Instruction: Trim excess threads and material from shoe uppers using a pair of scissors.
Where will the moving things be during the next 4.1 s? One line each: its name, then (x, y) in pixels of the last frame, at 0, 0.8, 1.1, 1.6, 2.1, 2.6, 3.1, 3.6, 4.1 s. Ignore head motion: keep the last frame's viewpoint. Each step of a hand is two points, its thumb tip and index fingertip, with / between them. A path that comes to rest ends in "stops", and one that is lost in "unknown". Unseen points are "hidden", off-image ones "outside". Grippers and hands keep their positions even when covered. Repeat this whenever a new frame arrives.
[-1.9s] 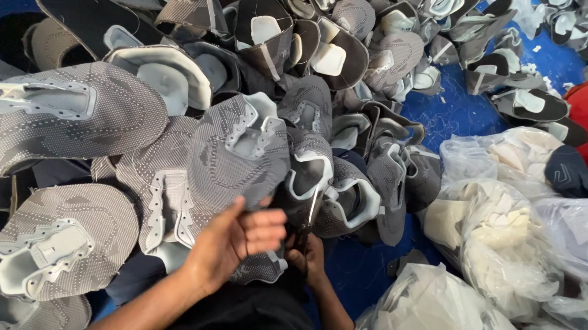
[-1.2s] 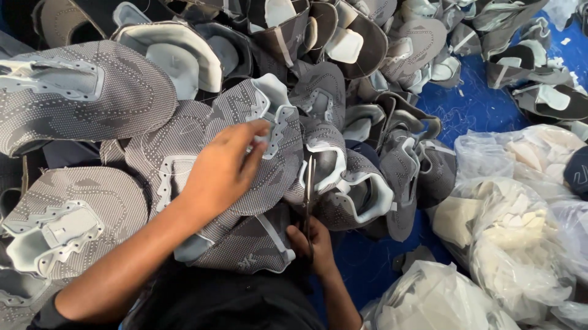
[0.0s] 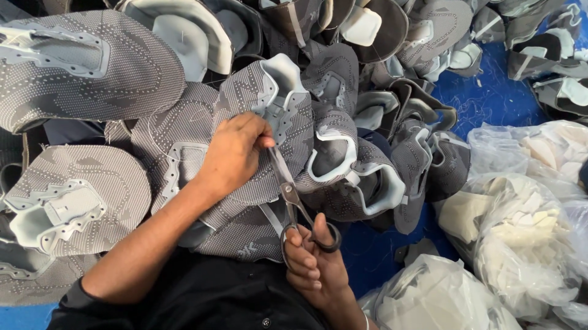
left hand: (271, 136)/(265, 137) (241, 134)/(248, 124) (242, 129)/(246, 128) (233, 126)/(245, 121) (225, 141)/(247, 133) (231, 141)/(246, 136) (259, 121)/(243, 93) (220, 86)/(218, 82) (252, 158)/(212, 113)
right hand: (325, 216)/(299, 242) (328, 214)/(298, 241) (329, 213)/(298, 240) (329, 215)/(298, 245) (329, 216)/(299, 246) (325, 203)/(299, 234) (331, 213)/(302, 238) stops

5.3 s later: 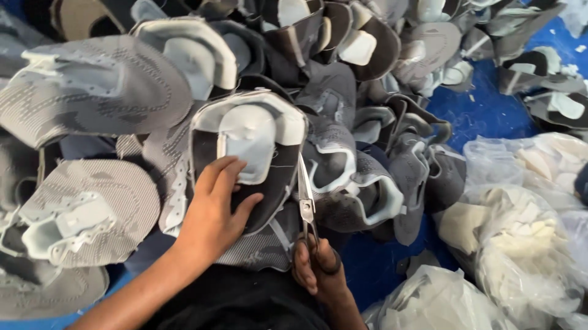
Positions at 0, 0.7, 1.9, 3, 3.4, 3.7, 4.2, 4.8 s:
metal scissors with dark handles: (307, 209) (293, 222) (276, 215) (262, 211) (272, 216) (278, 225) (299, 233) (291, 198)
grey knit shoe upper: (248, 160) (250, 159) (246, 150) (249, 149) (255, 157) (264, 162) (265, 167) (267, 168)
left hand: (258, 198)/(244, 163) (253, 164)/(249, 161) (214, 155)/(211, 159) (209, 151)/(205, 152) (241, 118)/(229, 90) (241, 136)/(266, 122) (275, 150)/(276, 128) (262, 136)/(259, 135)
right hand: (327, 240)/(304, 258) (333, 249)/(302, 273) (322, 234)/(290, 268) (304, 230)/(280, 263) (314, 235)/(288, 269) (306, 254)/(288, 275) (348, 256)/(308, 281) (328, 231)/(298, 250)

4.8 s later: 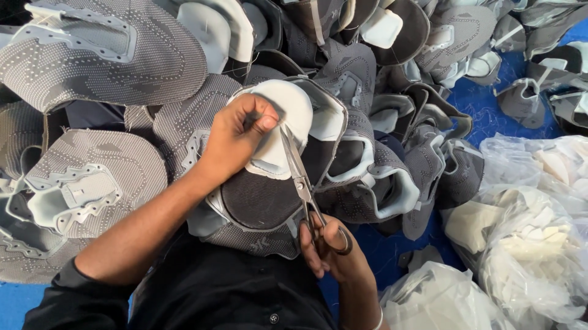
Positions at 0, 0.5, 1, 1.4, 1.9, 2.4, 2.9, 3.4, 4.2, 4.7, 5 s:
metal scissors with dark handles: (302, 188) (308, 190) (307, 189) (304, 193) (298, 184) (313, 184) (323, 183) (315, 194) (310, 185) (311, 184) (316, 216)
grey knit shoe upper: (278, 154) (278, 154) (278, 155) (277, 154) (278, 158) (279, 157) (276, 151) (264, 81) (254, 126) (245, 77) (276, 160)
left hand: (276, 120)/(273, 119) (279, 127)/(279, 106) (275, 127)/(275, 113) (265, 118)/(261, 117) (267, 125)/(264, 124) (258, 131)/(244, 108) (276, 223)/(275, 158) (206, 137)/(213, 115) (223, 144)/(226, 129) (195, 156)/(207, 123) (282, 236)/(282, 197)
right hand: (339, 225)/(305, 241) (344, 231)/(304, 240) (344, 231)/(306, 238) (337, 233)/(304, 241) (331, 225)/(300, 235) (333, 229)/(307, 231) (338, 226)/(310, 228) (328, 243)/(305, 235) (326, 219)/(303, 230) (327, 219)/(304, 229) (330, 216)/(305, 230)

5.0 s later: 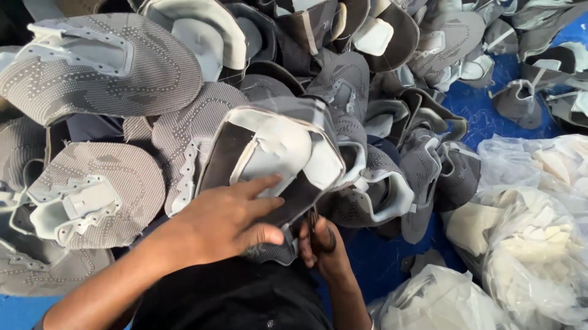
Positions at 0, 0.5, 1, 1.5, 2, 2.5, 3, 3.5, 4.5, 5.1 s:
metal scissors with dark handles: (313, 220) (312, 205) (307, 207) (300, 213) (307, 226) (299, 224) (292, 226) (287, 222) (281, 209) (323, 205)
grey knit shoe upper: (271, 165) (270, 159) (248, 132) (244, 140) (243, 137) (245, 134) stops
left hand: (278, 240)/(278, 202) (263, 157)/(259, 125) (229, 166)/(248, 161) (270, 186)/(263, 162) (265, 172)/(265, 153) (246, 164)/(251, 160) (254, 165)/(250, 166) (244, 154)/(239, 156) (246, 157)/(243, 159) (279, 202)/(263, 164)
right hand: (327, 220)/(303, 234) (320, 220)/(304, 236) (311, 246)/(300, 250) (319, 247)/(300, 260) (349, 248)/(315, 272) (346, 237)/(319, 274) (339, 243)/(308, 279) (335, 243)/(298, 276) (328, 233)/(293, 263) (304, 249)/(320, 237)

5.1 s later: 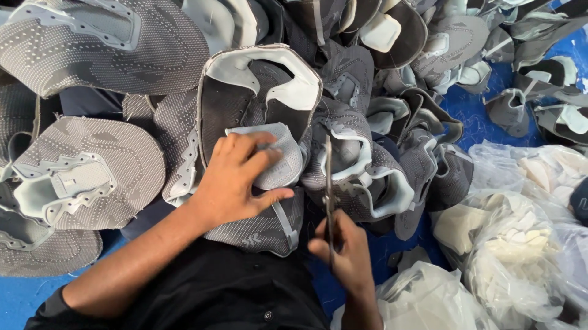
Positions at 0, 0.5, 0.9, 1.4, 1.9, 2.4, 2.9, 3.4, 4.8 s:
metal scissors with dark handles: (330, 202) (314, 185) (326, 188) (318, 181) (315, 186) (313, 184) (316, 193) (323, 184) (322, 227)
grey knit shoe upper: (259, 123) (259, 125) (259, 120) (264, 107) (238, 29) (282, 12) (301, 102) (287, 62) (262, 126)
left hand: (289, 195)/(276, 156) (283, 195)/(280, 166) (282, 196)/(257, 134) (242, 180)/(258, 137) outside outside (231, 31)/(256, 36) (216, 117)/(221, 106) (276, 163)/(287, 140)
right hand: (310, 244)/(324, 234) (300, 221)/(336, 220) (310, 211)/(317, 216) (298, 204)/(305, 209) (295, 206)/(302, 209) (296, 206)/(304, 211) (297, 206)/(304, 211) (301, 207)/(308, 210) (358, 263)/(327, 274)

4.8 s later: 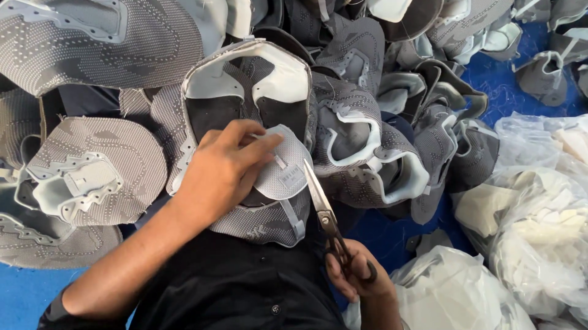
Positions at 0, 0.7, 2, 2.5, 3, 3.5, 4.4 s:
metal scissors with dark handles: (327, 221) (315, 218) (315, 189) (327, 192) (330, 191) (327, 192) (349, 208)
grey knit shoe upper: (347, 126) (347, 126) (347, 126) (347, 126) (347, 126) (347, 126) (393, 88)
left hand: (268, 161)/(277, 136) (269, 221)/(224, 129) unknown
right hand: (365, 257)/(335, 268) (350, 252)/(320, 262) (312, 226)/(304, 222) (322, 228)/(309, 220) (318, 223)/(312, 223) (317, 226)/(311, 226) (323, 231)/(317, 223)

